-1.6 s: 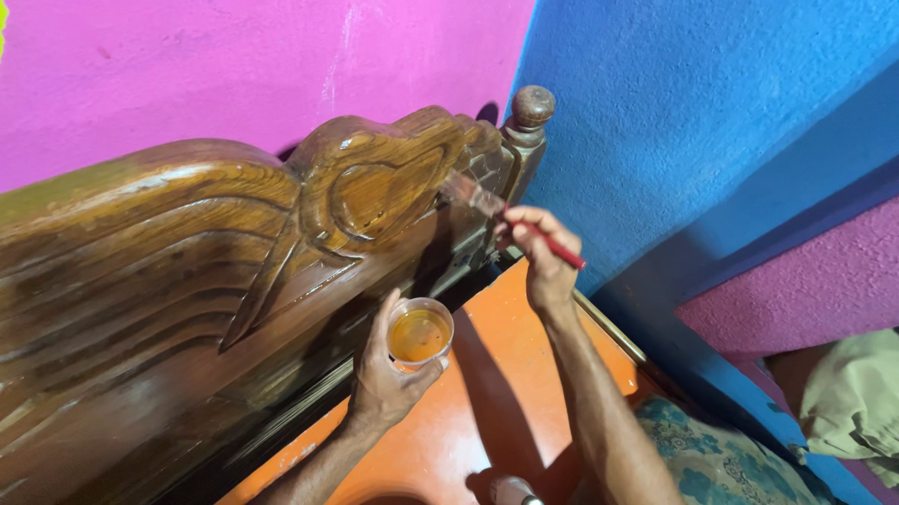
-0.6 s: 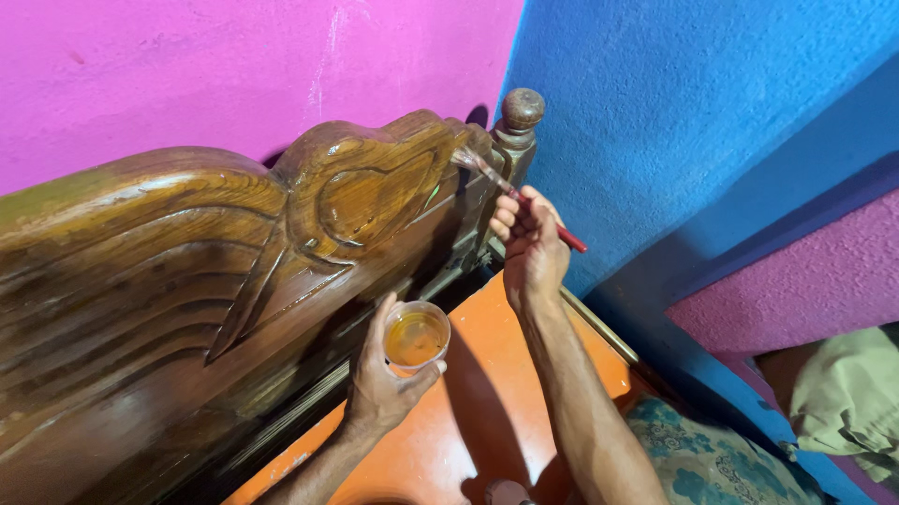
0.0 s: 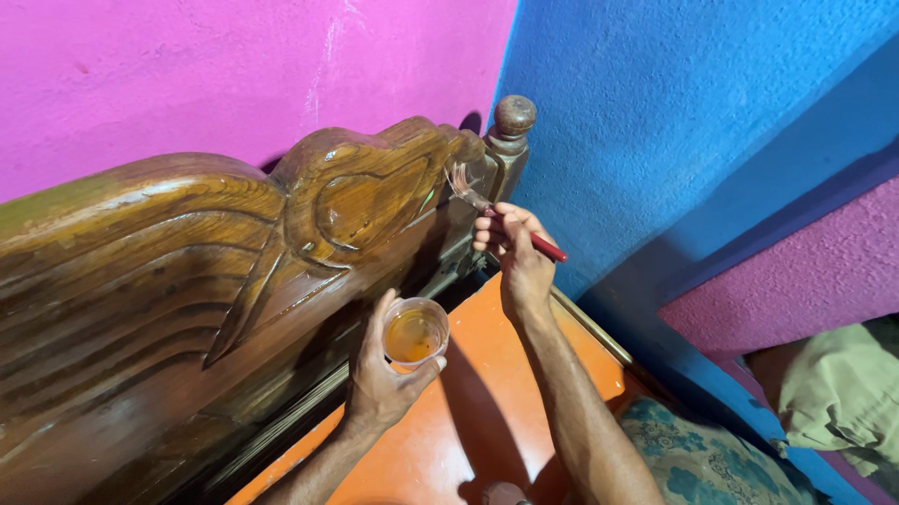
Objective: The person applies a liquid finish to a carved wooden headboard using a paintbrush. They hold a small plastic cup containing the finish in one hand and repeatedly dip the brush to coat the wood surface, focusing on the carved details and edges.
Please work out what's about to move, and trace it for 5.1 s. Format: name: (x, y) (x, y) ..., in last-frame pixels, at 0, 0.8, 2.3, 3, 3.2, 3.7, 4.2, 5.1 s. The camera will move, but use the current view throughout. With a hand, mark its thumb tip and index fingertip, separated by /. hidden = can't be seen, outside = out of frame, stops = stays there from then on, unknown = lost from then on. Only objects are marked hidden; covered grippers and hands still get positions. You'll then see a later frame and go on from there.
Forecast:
red-handled paintbrush: (503, 219) (515, 239) (503, 235) (511, 225) (511, 210) (524, 210) (521, 175) (542, 183)
small clear plastic cup of finish: (414, 332) (424, 323) (427, 282) (431, 282) (433, 282) (434, 283) (437, 287) (442, 291)
left hand: (440, 362)/(387, 292) (448, 351)/(396, 284) (450, 308)/(400, 245) (453, 306)/(406, 245) (454, 308)/(407, 246) (457, 309)/(414, 248) (459, 313)/(417, 253) (464, 317)/(424, 257)
right hand: (516, 216)/(501, 208) (531, 241)/(517, 233) (514, 243)/(506, 231) (525, 234)/(515, 221) (531, 220)/(519, 207) (539, 213)/(530, 203) (532, 187)/(524, 172) (552, 193)/(543, 182)

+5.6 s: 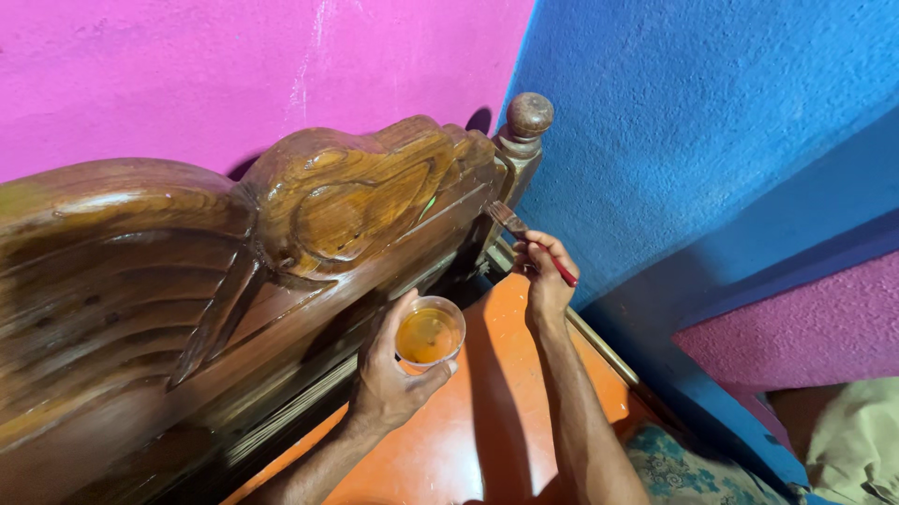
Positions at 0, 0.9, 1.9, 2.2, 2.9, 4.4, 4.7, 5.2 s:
red-handled paintbrush: (532, 243) (537, 240) (466, 354) (460, 370) (482, 360) (493, 388) (500, 367) (503, 359)
small clear plastic cup of finish: (428, 334) (429, 329) (409, 358) (413, 369) (399, 364) (391, 360) (393, 359) (384, 354)
left hand: (449, 365)/(411, 293) (452, 359)/(410, 287) (425, 398)/(379, 302) (428, 407)/(386, 310) (416, 403)/(369, 306) (409, 397)/(362, 304) (410, 398)/(367, 303) (403, 390)/(353, 299)
right hand: (535, 243)/(526, 233) (542, 246)/(534, 234) (466, 360)/(451, 360) (458, 375)/(447, 377) (485, 365)/(468, 366) (504, 406)/(480, 401) (508, 361)/(489, 363) (517, 354)/(494, 354)

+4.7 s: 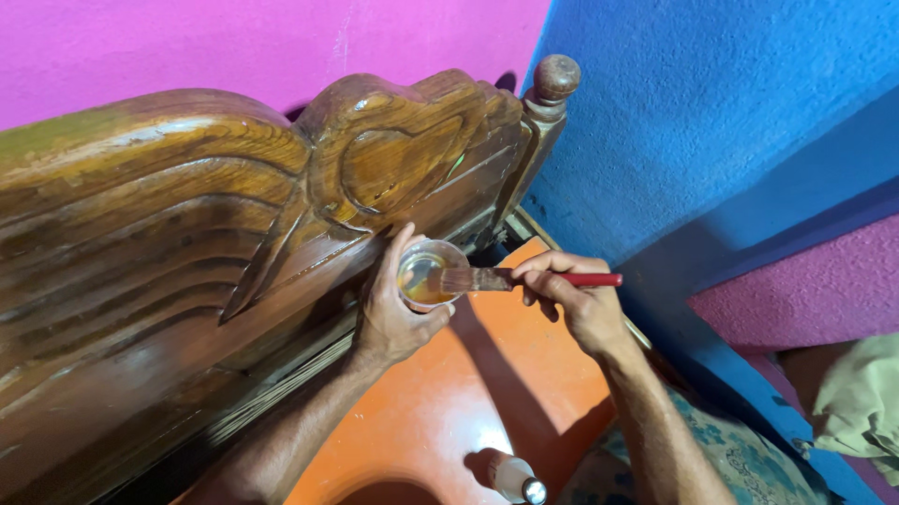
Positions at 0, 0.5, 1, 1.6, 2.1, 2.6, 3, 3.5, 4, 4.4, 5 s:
red-handled paintbrush: (528, 279) (531, 271) (498, 220) (527, 200) (482, 237) (522, 193) (475, 245) (541, 203) (417, 265) (487, 239) (380, 325)
small clear plastic cup of finish: (431, 275) (423, 271) (412, 271) (412, 277) (410, 277) (411, 277) (412, 281) (416, 298) (374, 319) (362, 357) (306, 391)
left hand: (447, 309)/(407, 225) (440, 303)/(395, 221) (432, 304)/(384, 224) (428, 309)/(385, 230) (427, 309)/(381, 231) (427, 308)/(382, 231) (429, 312)/(385, 234) (429, 329)/(392, 252) (401, 342)/(343, 278) (393, 381)/(325, 314) (337, 415)/(264, 348)
right hand: (535, 273)/(518, 276) (544, 267)/(523, 268) (501, 224)/(493, 214) (522, 206)/(519, 195) (478, 245)/(471, 237) (515, 206)/(510, 195) (471, 254)/(466, 248) (539, 210)/(537, 199) (415, 274)/(407, 269) (483, 240)/(478, 228) (382, 341)/(370, 322)

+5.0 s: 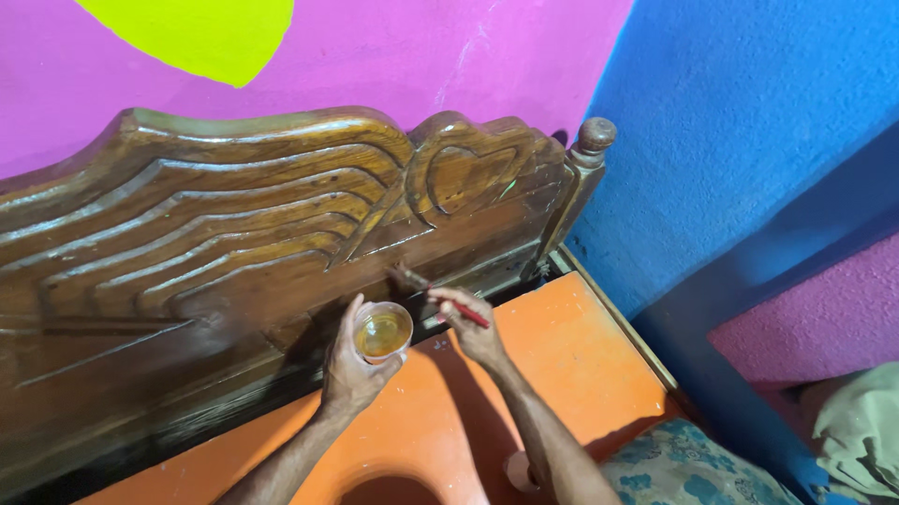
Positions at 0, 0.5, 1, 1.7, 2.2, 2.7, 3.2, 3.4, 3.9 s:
red-handled paintbrush: (440, 296) (514, 261) (452, 283) (407, 299) (479, 271) (406, 298) (483, 263) (411, 281) (458, 240)
small clear plastic cup of finish: (382, 332) (375, 334) (377, 336) (374, 345) (373, 352) (366, 352) (366, 350) (366, 345) (357, 329)
left hand: (401, 355)/(358, 296) (396, 356)/(350, 299) (396, 360)/(353, 299) (394, 370)/(351, 310) (391, 376)/(350, 317) (387, 375)/(343, 318) (386, 373)/(343, 316) (386, 371)/(339, 312) (378, 353)/(326, 295)
right hand: (440, 307)/(432, 294) (512, 270)/(509, 258) (458, 298)/(448, 286) (410, 313)/(399, 301) (477, 285)/(477, 269) (411, 311)/(401, 301) (480, 276)/(477, 259) (410, 296)/(403, 279) (455, 261)/(454, 244)

